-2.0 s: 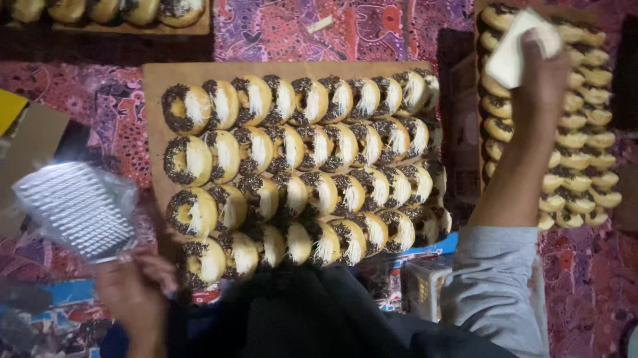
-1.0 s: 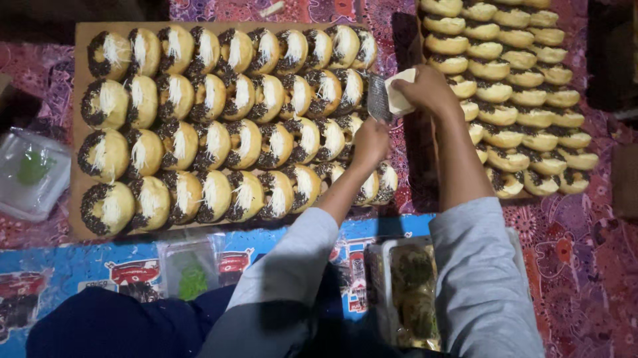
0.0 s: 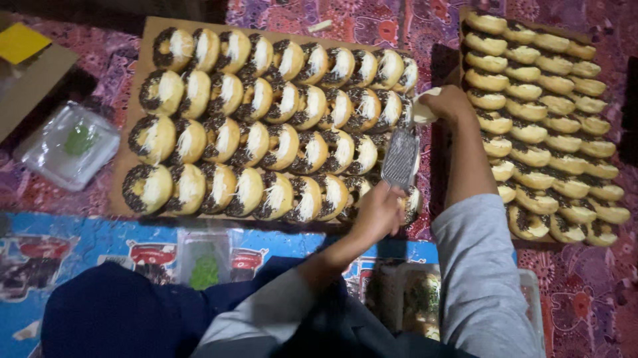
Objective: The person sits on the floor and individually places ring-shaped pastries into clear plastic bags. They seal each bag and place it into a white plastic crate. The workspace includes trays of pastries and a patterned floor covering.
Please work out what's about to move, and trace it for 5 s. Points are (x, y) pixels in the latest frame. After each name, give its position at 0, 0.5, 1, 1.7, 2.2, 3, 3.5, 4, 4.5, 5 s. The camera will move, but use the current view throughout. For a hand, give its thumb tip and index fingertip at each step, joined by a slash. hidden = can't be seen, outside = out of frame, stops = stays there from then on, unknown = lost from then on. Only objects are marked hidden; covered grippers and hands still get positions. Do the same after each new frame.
metal hand grater: (401, 157) (146, 246) (60, 273) outside outside outside stops
block of cheese: (426, 105) (459, 84) (196, 240) (59, 227) outside stops
chocolate and cheese ring pastry: (147, 188) (147, 188) (147, 188) (147, 188) (147, 188) (147, 188) (147, 188) (147, 188) (147, 188) (78, 253)
clear plastic bag with green print: hidden hidden hidden hidden hidden (179, 245) (162, 247) (131, 230) (59, 227) (27, 234)
left hand: (392, 199)/(395, 200) (157, 283)/(171, 284) (73, 310)/(89, 311) (8, 279)/(4, 272) outside (172, 228)/(173, 217) (153, 250)/(140, 235) (121, 254)/(115, 245) (22, 221)/(29, 214) outside/(1, 217)
right hand: (421, 101)/(435, 104) (473, 80)/(464, 77) (192, 246)/(198, 230) outside outside/(6, 209) (202, 262)/(214, 252) (172, 240)/(177, 237) (123, 262)/(121, 239) (106, 219)/(120, 184) (52, 276)/(61, 234)

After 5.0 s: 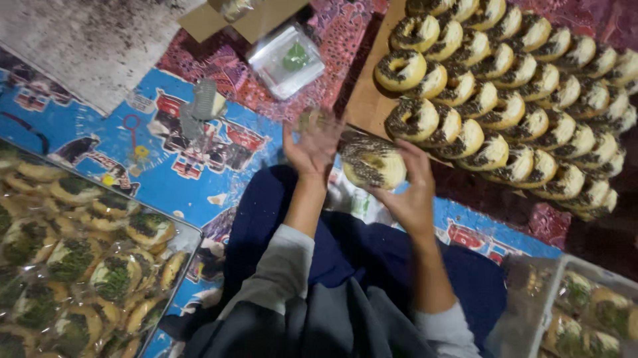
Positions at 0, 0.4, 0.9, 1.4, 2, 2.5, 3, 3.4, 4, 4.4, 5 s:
chocolate and cheese ring pastry: (373, 164) (379, 173) (373, 148) (378, 176) (294, 278) (295, 286) (302, 275) (290, 243) (421, 210) (425, 219) (425, 219)
clear plastic bag with green print: (321, 132) (326, 132) (373, 151) (378, 181) (295, 271) (296, 282) (301, 270) (290, 243) (421, 210) (425, 219) (425, 219)
clear plastic bag with green print: hidden hidden hidden hidden hidden hidden (372, 192) (372, 192) (372, 192) (386, 181) (402, 152)
left hand: (288, 122)/(313, 110) (290, 124)/(319, 109) (354, 146)/(359, 128) (389, 228)/(389, 206) (276, 247)/(279, 240) (274, 267)/(281, 261) (258, 247)/(280, 238) (267, 261)/(267, 266) (375, 181)/(376, 166) (384, 176)/(380, 161) (393, 174)/(392, 165)
right hand: (365, 176)/(391, 141) (367, 194)/(402, 159) (368, 173)/(401, 141) (379, 196)/(390, 161) (301, 267)/(300, 259) (335, 229)/(333, 219) (321, 250)/(307, 244) (329, 246)/(327, 244) (431, 204)/(428, 202) (393, 174)/(399, 168) (405, 163)/(394, 152)

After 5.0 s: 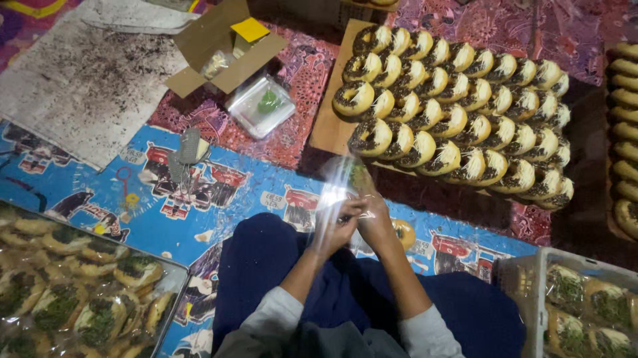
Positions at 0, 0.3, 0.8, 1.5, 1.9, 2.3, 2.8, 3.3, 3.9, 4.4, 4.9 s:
chocolate and cheese ring pastry: (370, 138) (370, 138) (368, 166) (338, 188) (281, 251) (254, 305) (257, 303) (275, 295) (268, 282) (274, 289) (276, 291)
clear plastic bag with green print: (351, 184) (341, 191) (316, 180) (336, 191) (281, 253) (255, 298) (256, 297) (275, 291) (268, 282) (274, 289) (276, 291)
left hand: (349, 206)/(346, 197) (324, 173)/(321, 164) (282, 167)/(301, 160) (347, 221)/(337, 210) (296, 272)/(294, 258) (248, 277)/(252, 271) (246, 292)/(247, 280) (224, 297)/(253, 276) (243, 287)/(247, 294) (253, 303)/(252, 311) (253, 307)/(255, 320)
right hand: (360, 195)/(349, 186) (345, 205)/(336, 191) (364, 189)/(386, 155) (343, 209)/(358, 181) (306, 259)/(305, 243) (257, 298)/(252, 285) (295, 285)/(293, 258) (295, 273)/(294, 267) (298, 266)/(304, 276) (306, 276)/(309, 284) (314, 280)/(321, 273)

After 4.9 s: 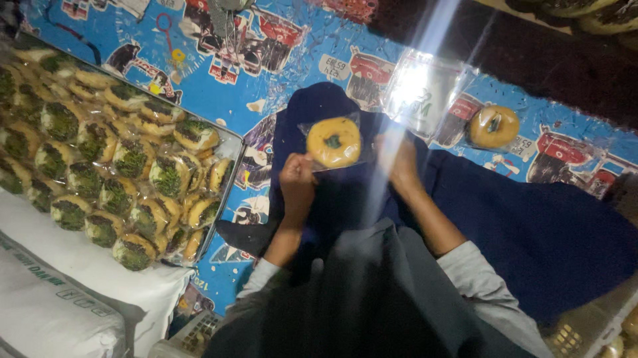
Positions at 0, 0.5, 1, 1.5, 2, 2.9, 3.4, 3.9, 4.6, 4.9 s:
chocolate and cheese ring pastry: (334, 142) (459, 120) (498, 116) stops
chocolate and cheese ring pastry: outside outside outside outside outside (461, 38) (483, 39) (436, 84) (462, 13) outside
clear plastic bag with green print: (334, 142) (459, 120) (498, 116) stops
clear plastic bag with green print: (427, 92) (427, 92) (446, 84) (441, 73) (455, 15) (446, 12) (478, 30) (421, 64) (351, 44) (335, 44)
left hand: (307, 155)/(310, 168) (408, 95)/(406, 82) (434, 83)/(441, 77) (437, 72)/(441, 57) (420, 2)/outside (396, 1)/outside (472, 112)/(421, 58) (385, 42)/(405, 16) (312, 36)/(316, 34) (307, 41)/(310, 36)
right hand: (379, 136)/(387, 128) (480, 106)/(484, 104) (459, 83)/(471, 71) (452, 78)/(459, 55) (500, 28)/(502, 18) (442, 76)/(505, 19) (459, 78)/(517, 40) (421, 109)/(470, 68) (447, 40)/(495, 3) (421, 44)/(440, 26)

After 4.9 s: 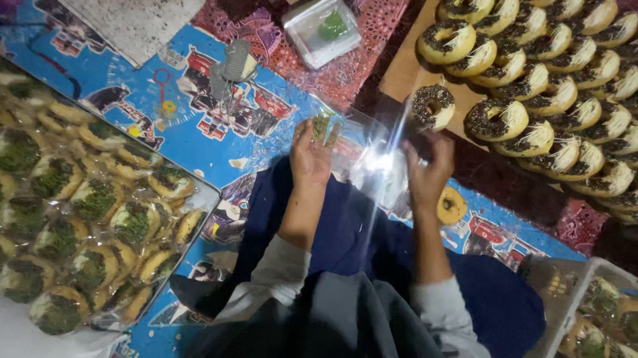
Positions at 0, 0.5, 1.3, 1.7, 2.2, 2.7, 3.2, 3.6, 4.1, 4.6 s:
chocolate and cheese ring pastry: (432, 107) (432, 107) (430, 105) (382, 161) (386, 166) (404, 202) (382, 224) (364, 238) (423, 207) (392, 184)
clear plastic bag with green print: (334, 129) (309, 134) (349, 131) (359, 136) (372, 142) (364, 143) (375, 147) (373, 150) (371, 149) (384, 162)
left hand: (309, 122)/(311, 119) (284, 131)/(281, 128) (323, 123)/(329, 120) (332, 124)/(337, 119) (354, 129)/(348, 123) (337, 133)/(349, 129) (352, 142)/(351, 139) (353, 143)/(353, 142) (348, 142)/(352, 140) (355, 147)/(358, 139)
right hand: (401, 140)/(416, 131) (337, 145)/(333, 144) (414, 125)/(464, 98) (382, 190)/(411, 154) (384, 193)/(416, 160) (390, 223)/(416, 187) (388, 246)/(382, 202) (376, 258)/(361, 220) (410, 228)/(441, 196) (382, 202)/(414, 176)

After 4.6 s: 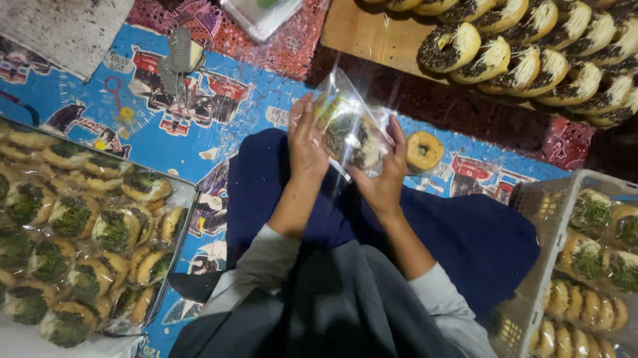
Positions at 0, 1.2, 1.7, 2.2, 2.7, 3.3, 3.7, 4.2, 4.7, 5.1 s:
chocolate and cheese ring pastry: (423, 150) (423, 150) (423, 150) (423, 150) (423, 150) (423, 150) (423, 150) (423, 150) (429, 151) (529, 205)
chocolate and cheese ring pastry: (355, 142) (275, 205) (276, 198) (292, 209) (264, 173) (264, 151) (278, 154) (395, 154) (437, 142) (543, 199)
clear plastic bag with green print: (423, 150) (423, 150) (423, 150) (423, 150) (423, 150) (423, 150) (423, 150) (423, 150) (429, 151) (529, 205)
clear plastic bag with green print: (342, 121) (276, 193) (275, 188) (289, 202) (265, 171) (264, 151) (278, 154) (395, 154) (437, 142) (543, 199)
left hand: (311, 112)/(313, 103) (254, 182)/(260, 176) (248, 188)/(254, 177) (257, 184)/(273, 186) (228, 182)/(236, 186) (223, 168)/(230, 173) (255, 185)/(257, 195) (374, 159)/(373, 162) (436, 145)/(429, 142) (523, 213)/(567, 206)
right hand: (348, 162)/(372, 128) (275, 192)/(275, 184) (324, 151)/(322, 140) (310, 176)/(300, 179) (306, 157)/(304, 152) (293, 142)/(297, 151) (317, 157)/(318, 161) (412, 146)/(407, 145) (454, 141)/(459, 141) (552, 211)/(535, 195)

